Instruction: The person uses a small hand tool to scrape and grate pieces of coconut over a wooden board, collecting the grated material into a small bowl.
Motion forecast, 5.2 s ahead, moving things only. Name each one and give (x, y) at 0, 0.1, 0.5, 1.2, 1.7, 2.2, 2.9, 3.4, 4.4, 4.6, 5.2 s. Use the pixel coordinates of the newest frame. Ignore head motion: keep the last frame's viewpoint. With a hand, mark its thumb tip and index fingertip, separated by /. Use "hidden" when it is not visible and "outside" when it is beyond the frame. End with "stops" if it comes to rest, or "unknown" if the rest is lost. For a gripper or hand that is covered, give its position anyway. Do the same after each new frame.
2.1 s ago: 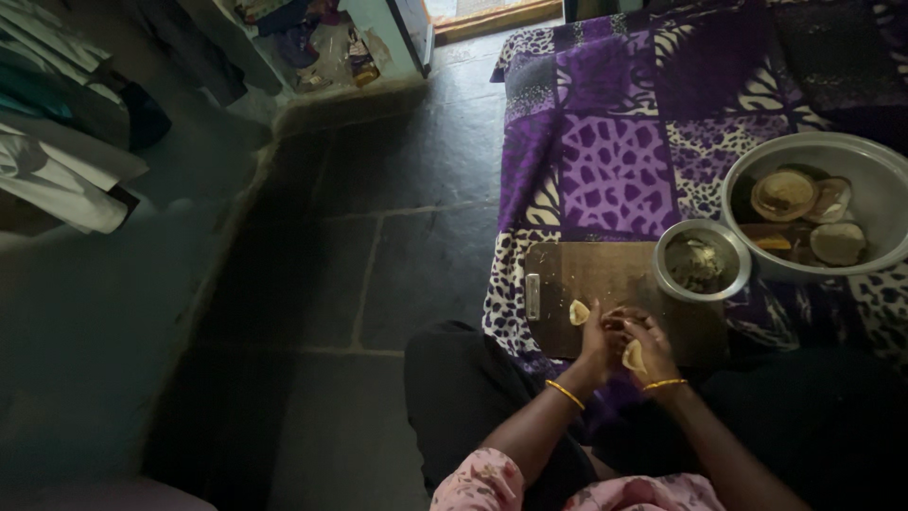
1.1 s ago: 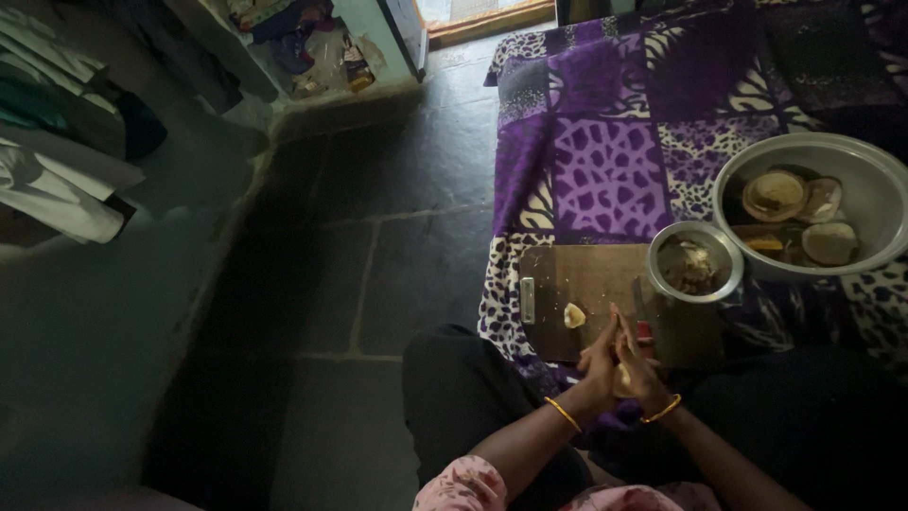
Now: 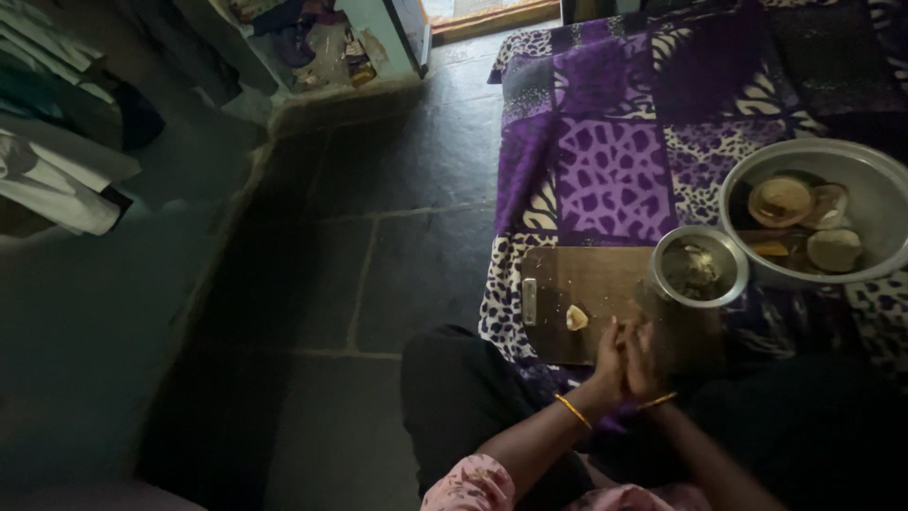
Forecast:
small red-handled knife: hidden hidden hidden hidden hidden hidden hidden hidden (641, 321) (627, 307) (635, 314)
curved coconut wedge: hidden hidden hidden hidden hidden hidden (573, 311) (553, 332) stops
left hand: (608, 319)/(641, 325) (612, 319)/(645, 333) (603, 306)/(612, 296) (594, 301)/(613, 299) (601, 301)/(617, 306) (587, 289)/(601, 292) (567, 305)/(568, 285) (596, 306)/(599, 305) (619, 320)/(614, 314) (622, 321)/(621, 318) (613, 315)/(620, 313)
right hand: (633, 326)/(637, 299) (635, 318)/(639, 296) (617, 327)/(620, 314) (600, 341)/(604, 319) (600, 340)/(604, 322) (621, 322)/(616, 309) (625, 320)/(625, 310) (621, 309)/(626, 302) (640, 298)/(629, 295) (625, 314)/(623, 296) (626, 315)/(623, 298)

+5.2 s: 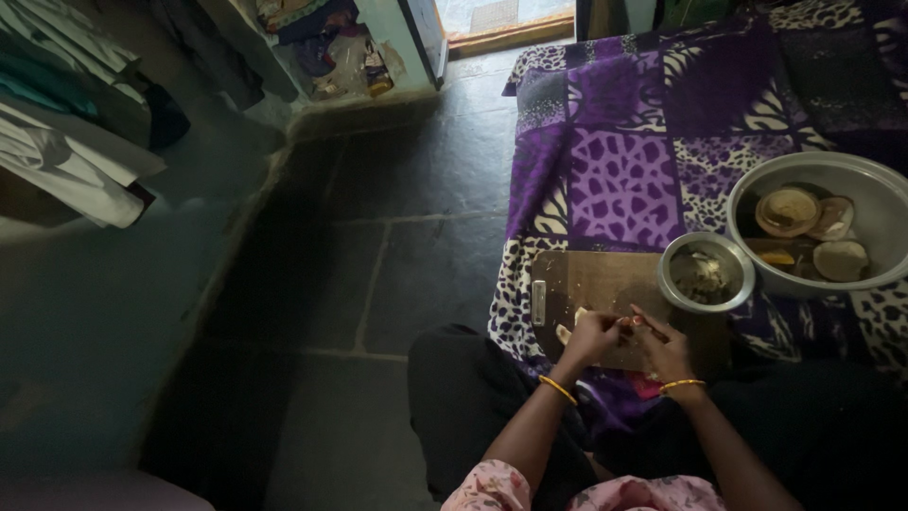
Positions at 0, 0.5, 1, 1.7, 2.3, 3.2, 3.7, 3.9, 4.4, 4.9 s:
small red-handled knife: (645, 322) (640, 323) (638, 323) (640, 326) (644, 327) (678, 316) (715, 297) (719, 302) (647, 316) (642, 318)
right hand: (637, 323)/(634, 306) (633, 321)/(628, 312) (631, 321)/(631, 325) (636, 318)/(629, 327) (638, 320)/(633, 316) (672, 311)/(672, 304) (704, 286)/(700, 288) (707, 281)/(695, 278) (639, 319)/(630, 300) (632, 324)/(627, 303)

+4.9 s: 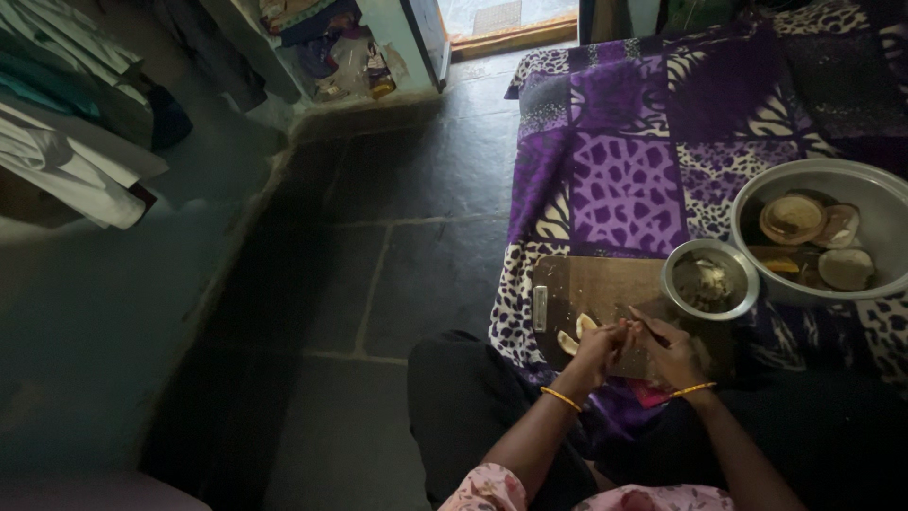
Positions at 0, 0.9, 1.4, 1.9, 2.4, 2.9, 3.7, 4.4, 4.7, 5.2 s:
small coconut fragment: (627, 326) (631, 327) (630, 329) (632, 329) (631, 328) (628, 325) (635, 345) hidden hidden hidden
left hand: (623, 334)/(629, 325) (619, 320)/(626, 321) (621, 320)/(628, 325) (623, 318)/(631, 330) (621, 323)/(630, 330) (619, 323)/(628, 330) (638, 334)/(636, 312) (651, 384)/(659, 357) (638, 381)/(648, 363) (636, 396)/(641, 395)
right hand: (637, 330)/(632, 309) (644, 324)/(640, 307) (634, 333)/(629, 310) (639, 331)/(630, 314) (638, 331)/(630, 311) (637, 334)/(632, 320) (642, 324)/(634, 318) (642, 328)/(650, 313) (642, 329)/(649, 320) (646, 331)/(653, 325)

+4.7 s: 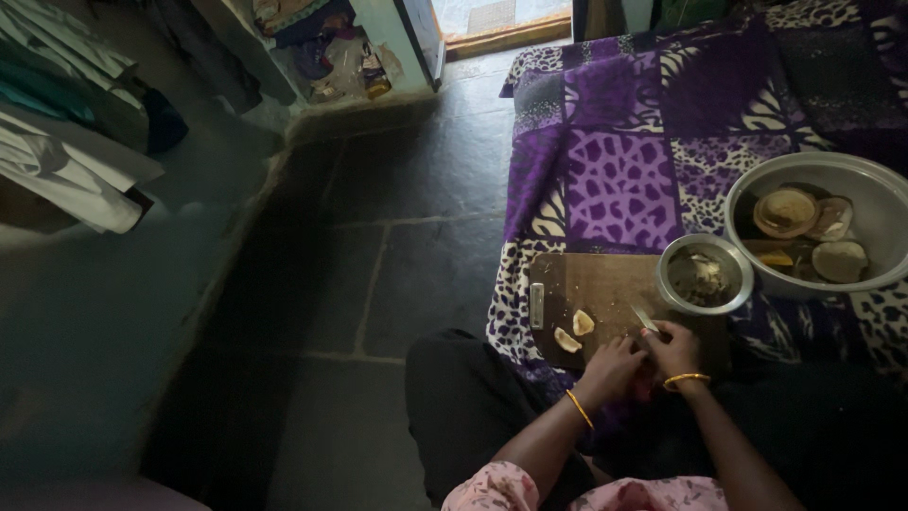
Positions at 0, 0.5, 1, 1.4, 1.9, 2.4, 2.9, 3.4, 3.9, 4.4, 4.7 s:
small red-handled knife: (648, 324) (654, 325) (666, 331) (666, 331) (660, 328) (644, 329) (636, 342) (625, 341) (619, 341) stops
left hand: (635, 375)/(644, 357) (633, 390)/(638, 389) (646, 390)/(651, 383) (653, 404)/(671, 386) (653, 382)/(660, 374) (622, 347)/(627, 348) (605, 340)/(605, 328) stops
right hand: (638, 323)/(645, 315) (643, 325)/(650, 319) (653, 328)/(664, 321) (652, 326)/(666, 320) (649, 326)/(659, 321) (637, 331)/(645, 324) (631, 340)/(643, 335) (629, 354)/(636, 356) (626, 352)/(629, 351) (616, 346)/(624, 348) (627, 360)/(630, 357)

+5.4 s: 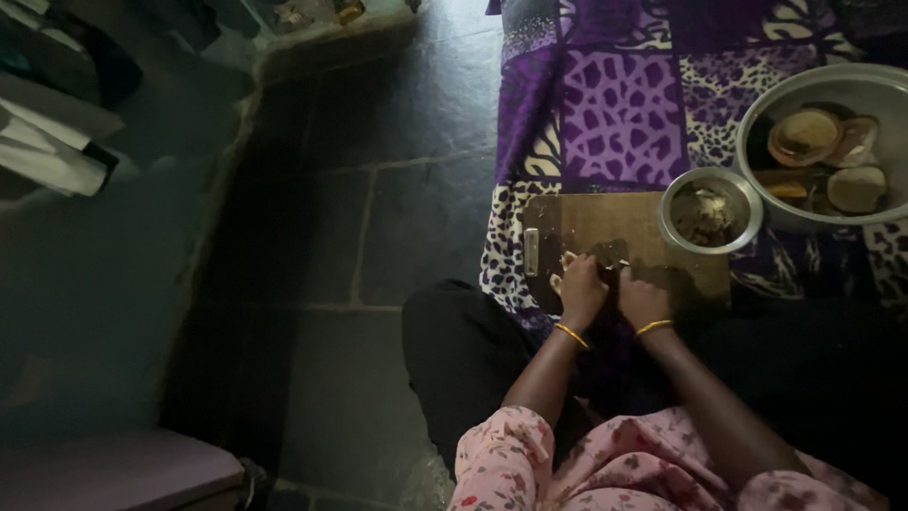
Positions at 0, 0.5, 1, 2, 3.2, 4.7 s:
small red-handled knife: (617, 268) (611, 263) (707, 237) (620, 278) (615, 272) (625, 274)
right hand: (625, 276)/(628, 271) (623, 272)/(625, 266) (692, 225)/(707, 222) (621, 287)/(629, 290) (616, 284)/(624, 287) (624, 271)/(633, 271)

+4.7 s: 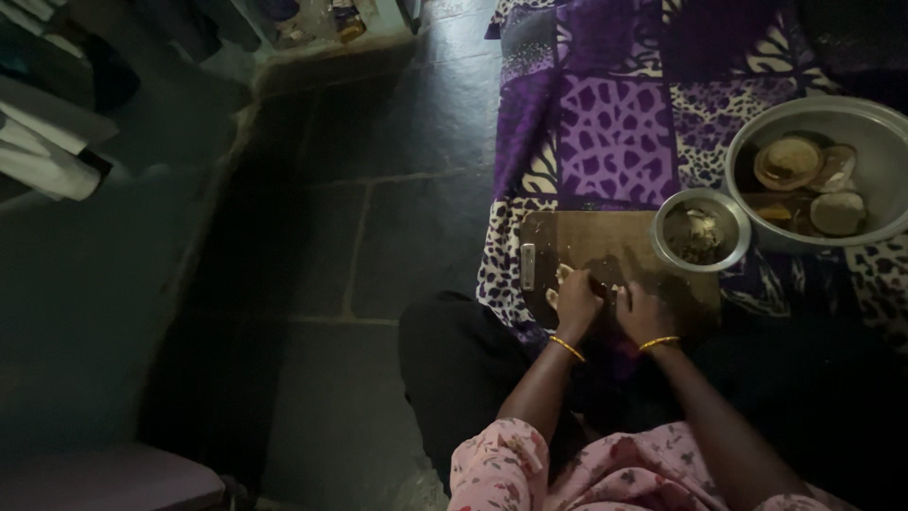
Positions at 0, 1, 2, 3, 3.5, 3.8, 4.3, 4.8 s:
small red-handled knife: (619, 288) (719, 239) (605, 285) stops
right hand: (618, 285)/(626, 286) (691, 240)/(710, 252) (606, 293)/(615, 297) (614, 298)/(615, 297) stops

